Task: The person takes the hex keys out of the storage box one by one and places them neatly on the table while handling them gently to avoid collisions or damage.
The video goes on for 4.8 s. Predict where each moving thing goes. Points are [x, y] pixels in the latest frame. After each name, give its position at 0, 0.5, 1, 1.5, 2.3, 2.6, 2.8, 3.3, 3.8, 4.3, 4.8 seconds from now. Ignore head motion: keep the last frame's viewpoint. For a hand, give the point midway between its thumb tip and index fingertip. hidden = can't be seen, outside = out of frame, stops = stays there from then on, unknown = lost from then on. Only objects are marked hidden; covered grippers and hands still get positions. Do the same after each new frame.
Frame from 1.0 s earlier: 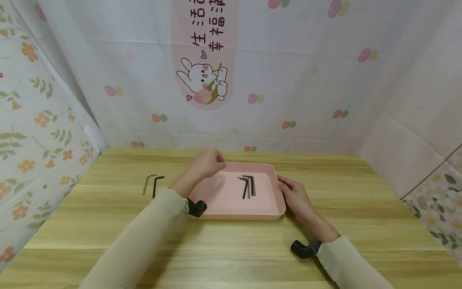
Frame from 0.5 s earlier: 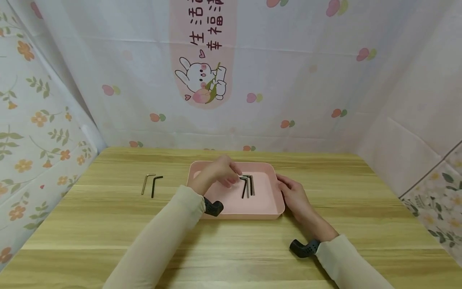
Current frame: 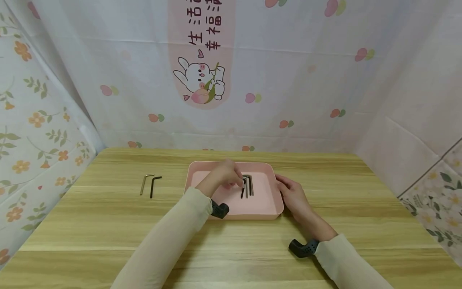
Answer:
black hex key: [243, 189] [240, 187] [234, 186] [235, 187] [233, 180] [233, 178] [232, 176] [223, 178] [200, 174] [183, 172] [172, 173]
left hand: [245, 185] [244, 184] [238, 182] [240, 183] [239, 179] [240, 174] [237, 176] [230, 175] [206, 169] [187, 167] [177, 165]

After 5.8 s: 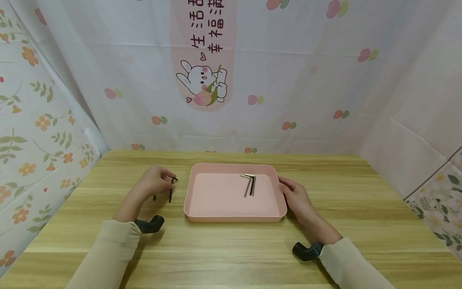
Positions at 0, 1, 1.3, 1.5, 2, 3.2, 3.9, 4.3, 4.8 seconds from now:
black hex key: [172, 189] [163, 192] stops
silver hex key: [248, 185] [248, 185] [248, 185] [248, 185] [248, 185] [248, 185] [247, 187] [244, 188] [239, 189]
left hand: [176, 183] [165, 186] [165, 185] [165, 183] [179, 171] [236, 173] [250, 184] [249, 185] [245, 184]

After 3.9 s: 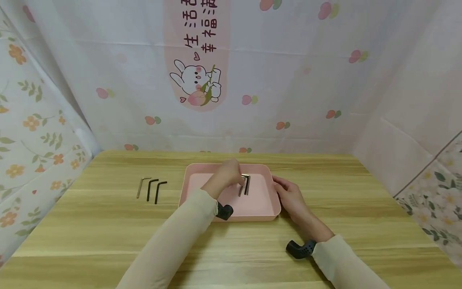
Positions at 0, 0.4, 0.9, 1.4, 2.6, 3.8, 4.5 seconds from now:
silver hex key: [242, 186] [239, 187] [233, 188] [232, 189] [227, 183] [189, 175] [172, 185]
left hand: [245, 184] [243, 184] [239, 183] [239, 183] [233, 175] [195, 166] [177, 176]

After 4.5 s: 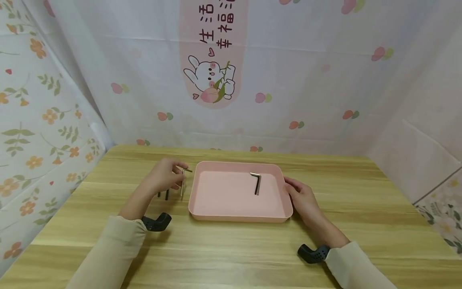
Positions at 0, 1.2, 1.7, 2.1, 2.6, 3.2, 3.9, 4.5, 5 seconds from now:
silver hex key: [183, 181] [177, 190] stops
left hand: [188, 173] [179, 184] [178, 184] [179, 184] [179, 184] [178, 183] [195, 169] [230, 170] [248, 173]

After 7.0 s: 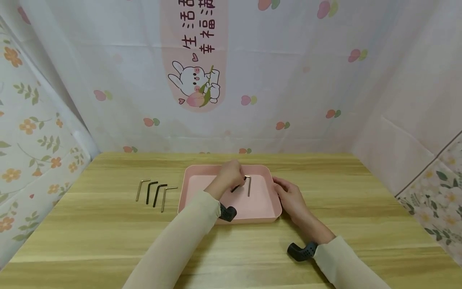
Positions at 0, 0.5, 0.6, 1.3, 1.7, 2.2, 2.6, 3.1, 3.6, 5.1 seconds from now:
black hex key: [238, 185] [236, 184] [236, 184] [228, 184] [225, 183] [214, 181] [201, 180] [181, 171] [153, 169] [136, 184]
left hand: [244, 184] [243, 181] [244, 179] [236, 180] [234, 179] [224, 177] [210, 173] [188, 165] [160, 162] [138, 179]

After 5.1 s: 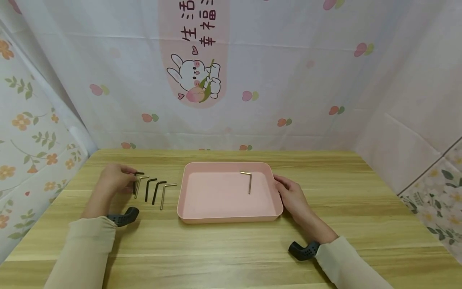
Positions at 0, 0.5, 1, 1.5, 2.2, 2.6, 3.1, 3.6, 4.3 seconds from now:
left hand: [137, 176] [138, 176] [138, 176] [138, 175] [158, 161] [187, 164] [215, 158] [235, 164] [247, 176]

